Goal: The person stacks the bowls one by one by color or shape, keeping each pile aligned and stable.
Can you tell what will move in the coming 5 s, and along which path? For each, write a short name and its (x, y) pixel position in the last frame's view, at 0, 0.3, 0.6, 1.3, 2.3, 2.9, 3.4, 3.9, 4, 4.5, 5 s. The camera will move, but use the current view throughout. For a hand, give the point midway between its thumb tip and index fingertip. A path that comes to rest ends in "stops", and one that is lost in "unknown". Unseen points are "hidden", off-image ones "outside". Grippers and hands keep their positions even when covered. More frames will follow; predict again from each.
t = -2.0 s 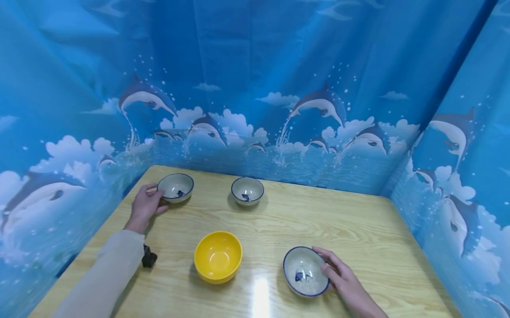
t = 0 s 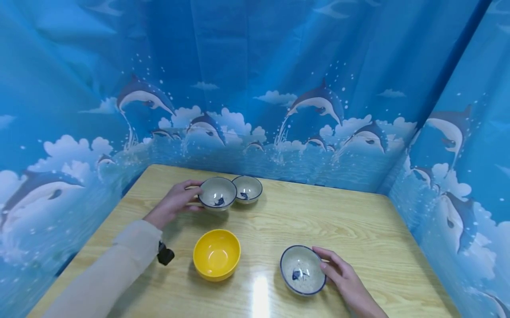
white ceramic bowl with blue rim and fish: (217, 193) (230, 196) (240, 200) (262, 213) (290, 240) (301, 255) (303, 261) (304, 265) stops
left hand: (202, 187) (215, 188) (226, 190) (250, 201) (278, 225) (290, 237) (292, 244) (294, 248) stops

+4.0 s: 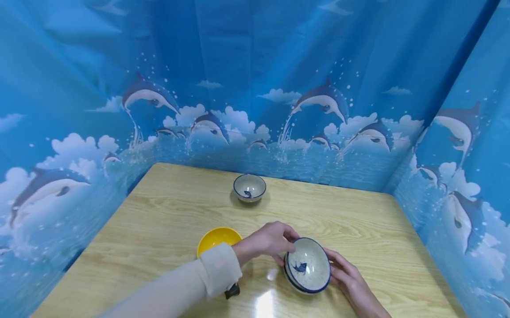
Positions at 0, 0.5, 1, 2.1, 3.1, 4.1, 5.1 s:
left hand: (298, 247) (298, 248) (298, 248) (296, 245) (253, 195) (238, 179) (238, 181)

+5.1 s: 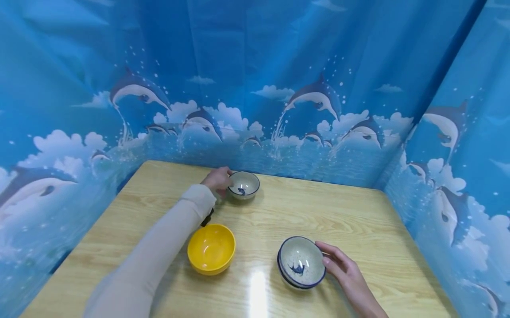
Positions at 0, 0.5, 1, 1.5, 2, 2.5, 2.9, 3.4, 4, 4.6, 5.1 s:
white ceramic bowl with blue rim and fish: (244, 185) (243, 185) (241, 185) (241, 184) (250, 187) (261, 196) (269, 204) (283, 217) (294, 232) (301, 244) (304, 251)
left hand: (231, 179) (230, 180) (229, 180) (228, 178) (237, 178) (249, 185) (259, 192) (273, 204) (284, 217) (290, 228) (294, 234)

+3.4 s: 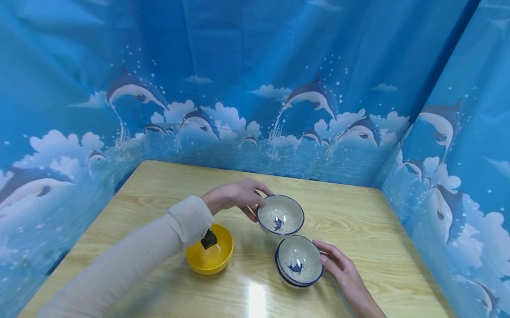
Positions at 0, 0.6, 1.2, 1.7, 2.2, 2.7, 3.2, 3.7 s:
white ceramic bowl with blue rim and fish: (280, 216) (291, 231) (298, 243) (301, 249) (302, 254) stops
left hand: (271, 203) (281, 216) (287, 227) (292, 233) (293, 237) (291, 240) (291, 240) (289, 236)

